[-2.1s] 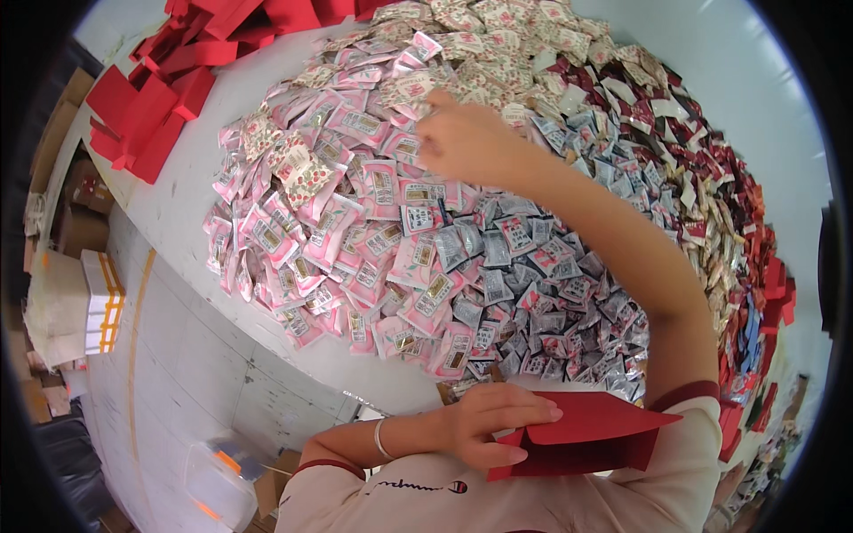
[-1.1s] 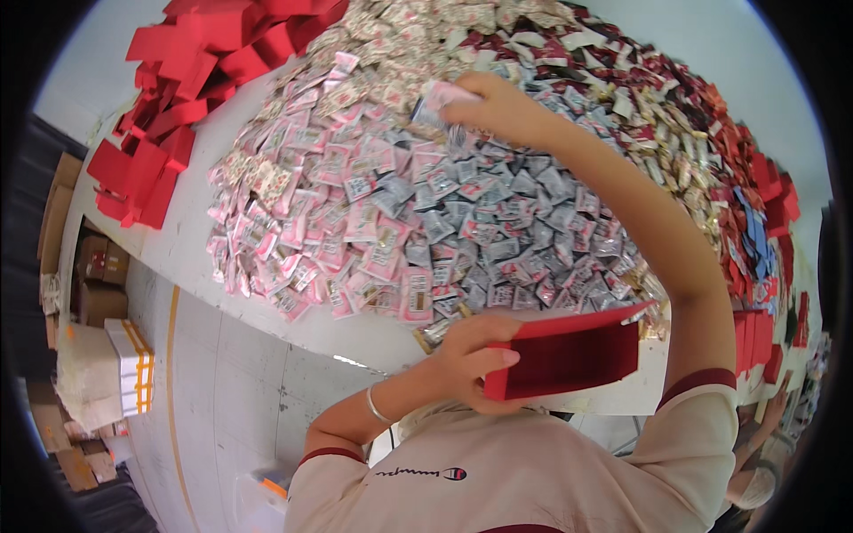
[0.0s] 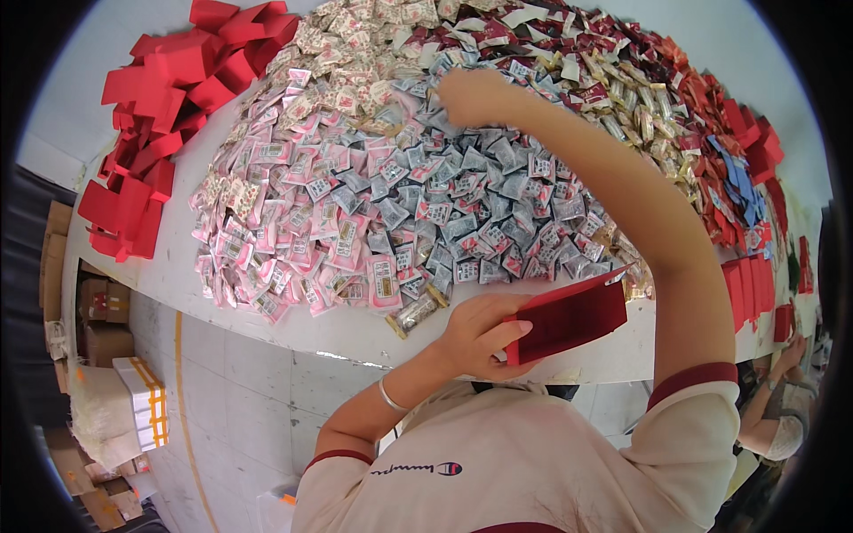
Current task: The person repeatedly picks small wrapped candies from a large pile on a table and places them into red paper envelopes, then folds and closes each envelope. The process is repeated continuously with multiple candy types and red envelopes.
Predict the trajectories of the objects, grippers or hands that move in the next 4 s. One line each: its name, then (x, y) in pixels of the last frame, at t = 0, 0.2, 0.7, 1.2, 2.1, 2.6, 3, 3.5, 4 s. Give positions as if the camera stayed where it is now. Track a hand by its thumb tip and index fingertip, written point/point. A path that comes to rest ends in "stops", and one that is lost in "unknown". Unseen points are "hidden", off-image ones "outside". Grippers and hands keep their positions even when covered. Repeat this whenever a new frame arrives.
red paper gift box: (566, 320) (567, 317) (569, 298) (574, 284) (595, 318) (595, 314) (592, 308) (595, 306) (622, 322)
handful of pink and floral candy packets: (446, 91) (480, 64) (672, 225) (557, 316) (573, 314) hidden hidden hidden (625, 317)
left hand: (546, 343)/(539, 321) (546, 345)/(539, 320) (540, 341)/(518, 296) (541, 336)/(523, 289) (546, 349)/(570, 297) (543, 351)/(554, 312) (535, 355)/(550, 311) (514, 364)/(538, 294) (553, 328)/(564, 287)
right hand: (455, 126)/(450, 107) (465, 93)/(469, 69) (649, 313)/(631, 248) (585, 344)/(572, 319) (603, 83)/(596, 67) (547, 29)/(555, 29) (519, 55)/(516, 39) (721, 79)/(724, 89) (698, 175)/(700, 165)

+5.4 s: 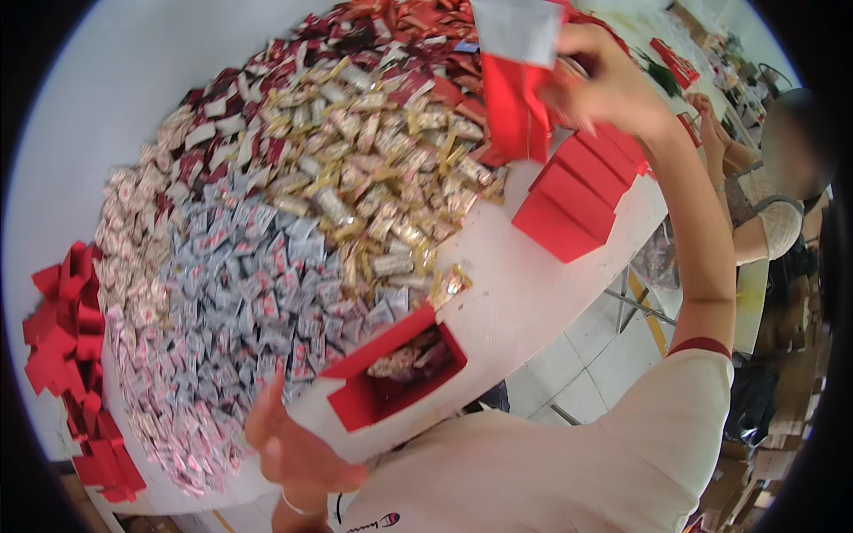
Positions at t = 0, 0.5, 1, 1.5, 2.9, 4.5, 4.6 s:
red paper gift box: (396, 369) (396, 369) (396, 369) (396, 369) (410, 313) (411, 335) (412, 336)
red and white lollipop pouch: (517, 73) (262, 398) (250, 414) (342, 384) (389, 352) hidden hidden
handful of red and maroon candy packets: (570, 73) (370, 391) (382, 390) (399, 383) hidden hidden hidden
left hand: (374, 475)/(253, 431) (211, 411)/(213, 369) (231, 436)/(216, 384) (345, 395)/(294, 385) (403, 374)/(360, 336) (395, 364)/(386, 326) (396, 366)/(388, 328)
right hand: (547, 96)/(518, 78) (372, 394)/(367, 359) (409, 389)/(394, 365) (435, 417)/(426, 370) (417, 367)/(427, 360) (445, 351)/(417, 330) (445, 352)/(417, 335)

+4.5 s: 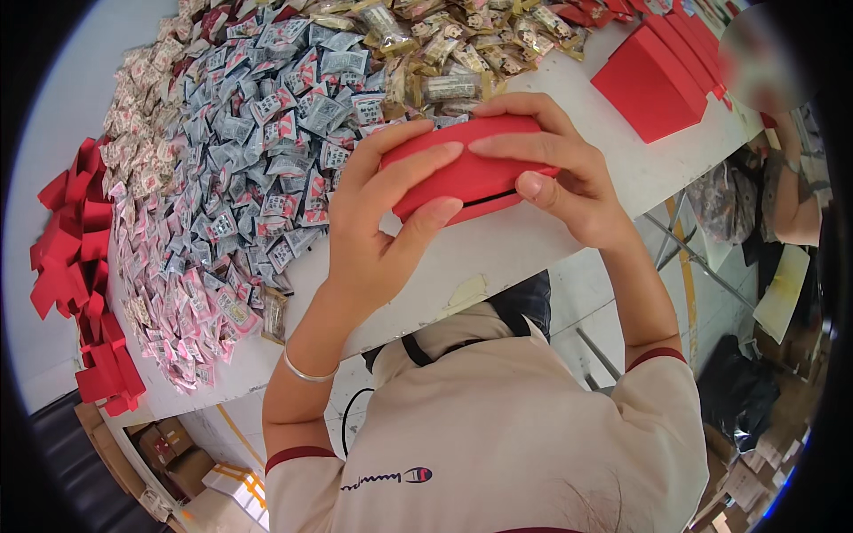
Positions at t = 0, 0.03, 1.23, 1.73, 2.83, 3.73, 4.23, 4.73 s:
red paper gift box: (467, 171) (468, 171) (618, 100) (627, 96) stops
red paper gift box: hidden hidden hidden hidden (191, 294) (358, 283) (350, 300) (331, 283)
left hand: (442, 202)/(434, 152) (444, 206)/(438, 155) (439, 437)/(440, 384) outside/(155, 531) (191, 373)/(183, 355) (354, 333)/(324, 252) (343, 347)/(302, 296) (337, 337)/(291, 276)
right hand: (518, 185)/(481, 150) (518, 187)/(482, 157) (635, 110)/(660, 75) (432, 263)/(406, 226) (352, 339)/(297, 249) outside outside outside

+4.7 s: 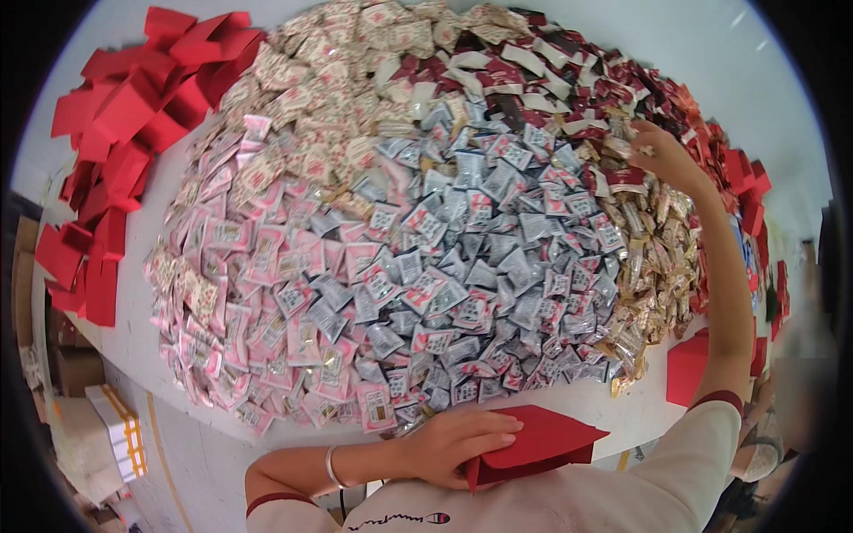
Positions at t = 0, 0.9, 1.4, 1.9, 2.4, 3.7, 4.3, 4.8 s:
red paper gift box: (533, 446) (535, 450) (530, 444) (529, 470) (536, 474) (605, 387) (597, 394) (574, 424)
handful of gold, floral and pink candy packets: (637, 147) (411, 56) (315, 101) (247, 165) (402, 130) (602, 428) (577, 410) (554, 424)
left hand: (494, 473)/(514, 434) (498, 479)/(514, 433) (504, 480)/(500, 434) (494, 500)/(503, 455) (490, 506)/(517, 475) (582, 448)/(589, 369) (577, 442)/(589, 373) (542, 452)/(556, 399)
right hand: (634, 160)/(638, 153) (400, 75)/(402, 60) (322, 99)/(290, 91) (268, 199)/(257, 172) (403, 160)/(381, 112) (574, 444)/(605, 412) (589, 443)/(607, 430) (577, 122)/(558, 96)

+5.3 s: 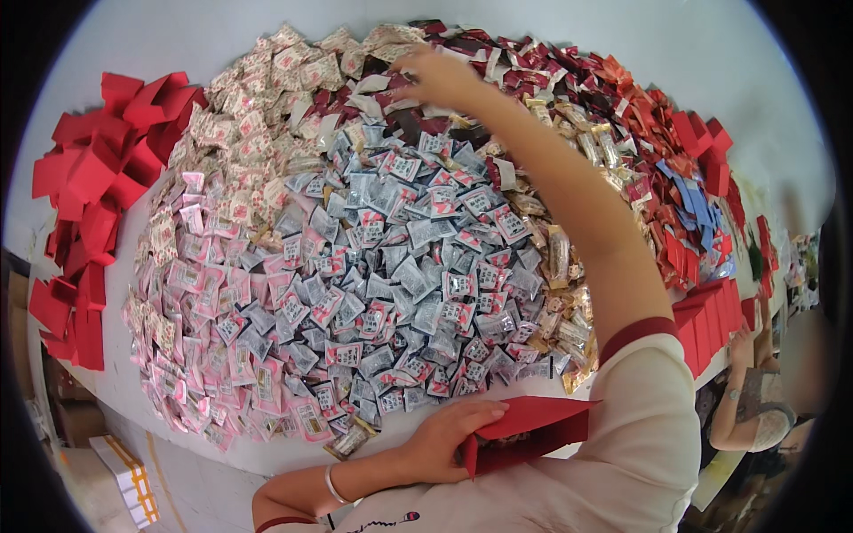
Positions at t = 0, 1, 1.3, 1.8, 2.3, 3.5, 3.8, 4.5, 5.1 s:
red paper gift box: (526, 433) (468, 438) (463, 437) (456, 430) (456, 423) (526, 419) (526, 419) (520, 416) (526, 406)
handful of gold, floral and pink candy packets: (482, 434) (453, 445) (444, 444) (444, 428) (456, 420) hidden hidden hidden hidden
red and white lollipop pouch: hidden hidden hidden hidden (689, 261) (494, 398) (518, 457) (507, 440) (513, 413)
handful of red and maroon candy packets: hidden (649, 173) (718, 178) (717, 251) hidden (506, 429) (493, 401) (515, 449) hidden
left hand: (487, 462)/(498, 409) (417, 409)/(450, 405) (425, 420)/(445, 403) (438, 426)/(446, 396) (463, 468)/(453, 390) (408, 432)/(387, 384) (446, 478)/(409, 452) (507, 456)/(473, 387) (505, 444)/(491, 384)
right hand: (396, 97)/(394, 71) (646, 183)/(649, 175) (719, 155)/(710, 150) (711, 232)/(705, 236) (679, 242)/(682, 248) (488, 447)/(511, 419) (495, 431)/(513, 419) (557, 429)/(564, 426) (553, 419)/(555, 415)

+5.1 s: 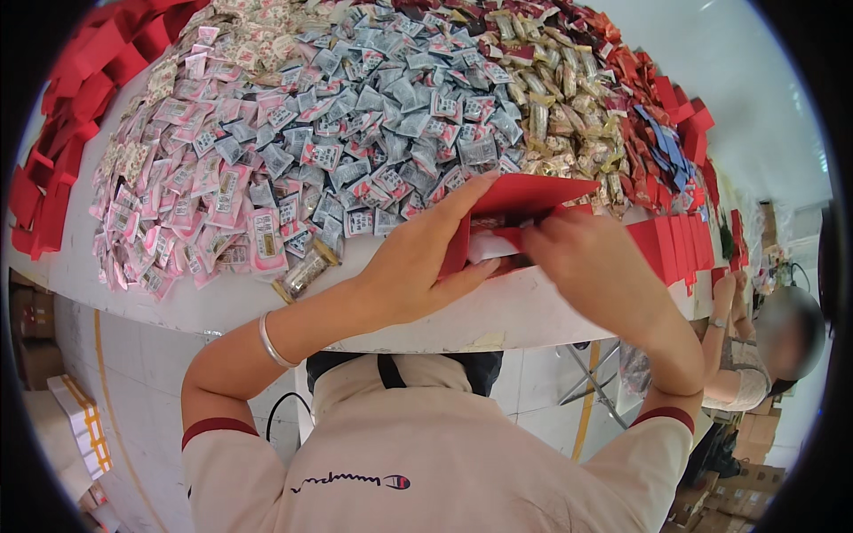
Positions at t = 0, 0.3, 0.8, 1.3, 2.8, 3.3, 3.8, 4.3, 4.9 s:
red paper gift box: (513, 221) (508, 220) (516, 229) (508, 242) (515, 244) (509, 253) (505, 250) (501, 254) (621, 262)
red and white lollipop pouch: (496, 245) (487, 238) (523, 240) hidden hidden hidden hidden hidden hidden
left hand: (489, 272)/(480, 170) (489, 264)/(475, 174) (480, 242)/(478, 190) (470, 223)/(480, 204) (500, 269)/(526, 241) (480, 303)/(515, 268) (473, 284)/(510, 263) (475, 287)/(494, 267) unknown
right hand: (542, 254)/(543, 253) (523, 247)/(505, 239) (615, 220)/(603, 196) (580, 246)/(558, 194) (539, 270)/(538, 217) (530, 301)/(531, 254) (523, 292)/(532, 255) (519, 295)/(523, 271) (626, 283)/(659, 272)

